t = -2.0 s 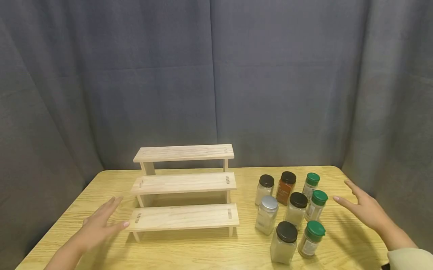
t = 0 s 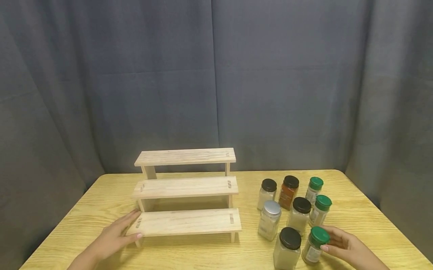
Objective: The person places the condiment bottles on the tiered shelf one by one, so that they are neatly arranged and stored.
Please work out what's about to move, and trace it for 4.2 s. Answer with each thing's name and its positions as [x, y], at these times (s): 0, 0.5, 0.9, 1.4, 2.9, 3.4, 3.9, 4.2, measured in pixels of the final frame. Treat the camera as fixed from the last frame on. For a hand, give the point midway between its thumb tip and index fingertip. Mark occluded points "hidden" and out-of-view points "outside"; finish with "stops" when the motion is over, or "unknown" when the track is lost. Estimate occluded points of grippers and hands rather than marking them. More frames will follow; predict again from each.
green-lidded spice bottle: [315, 245] [314, 245] [314, 245] [317, 244] [308, 197] [295, 188] [281, 176] [272, 170]
right hand: [315, 228] [313, 230] [311, 229] [315, 227] [306, 186] [293, 176] [279, 165] [270, 159]

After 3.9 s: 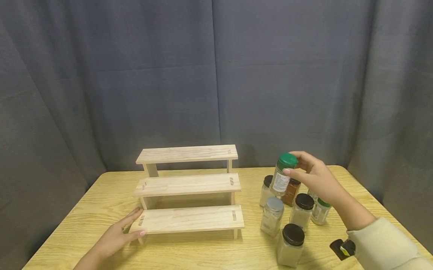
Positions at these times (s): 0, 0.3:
green-lidded spice bottle: [283, 173] [274, 167]
right hand: [282, 162] [273, 156]

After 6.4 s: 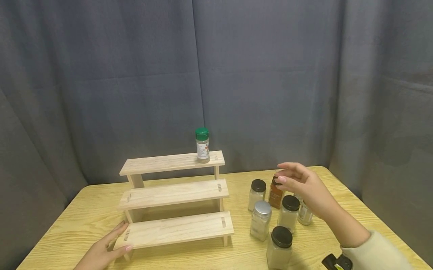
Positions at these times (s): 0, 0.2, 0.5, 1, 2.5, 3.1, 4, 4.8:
right hand: [276, 171] [280, 178] [283, 189] [282, 204] [278, 231] [276, 233] [275, 233] [277, 225]

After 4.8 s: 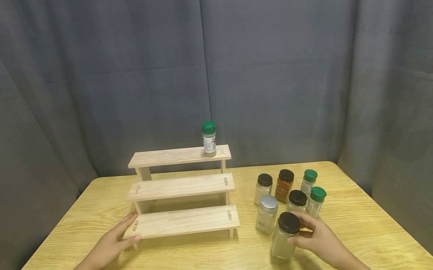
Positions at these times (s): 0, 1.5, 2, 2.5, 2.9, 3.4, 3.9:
large black-lidded jar of beige powder: [285, 235] [261, 217] [247, 207] [235, 195] [225, 186] [212, 177] [201, 165]
right hand: [283, 220] [261, 201] [249, 191] [237, 180] [227, 172] [214, 163] [204, 151]

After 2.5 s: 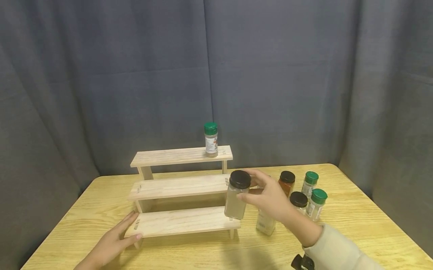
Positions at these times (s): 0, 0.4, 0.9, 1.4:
large black-lidded jar of beige powder: [237, 195] [226, 187] [214, 177] [203, 165]
right hand: [238, 180] [228, 173] [215, 163] [206, 151]

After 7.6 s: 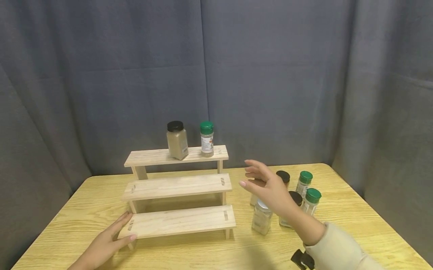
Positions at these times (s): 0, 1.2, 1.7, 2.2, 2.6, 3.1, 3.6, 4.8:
silver-lidded glass jar: [262, 217] [262, 217] [262, 217] [262, 214] [262, 214] [258, 215] [258, 215] [262, 208]
right hand: [242, 168] [268, 193] [267, 198] [264, 200] [262, 201] [258, 202] [258, 203] [262, 194]

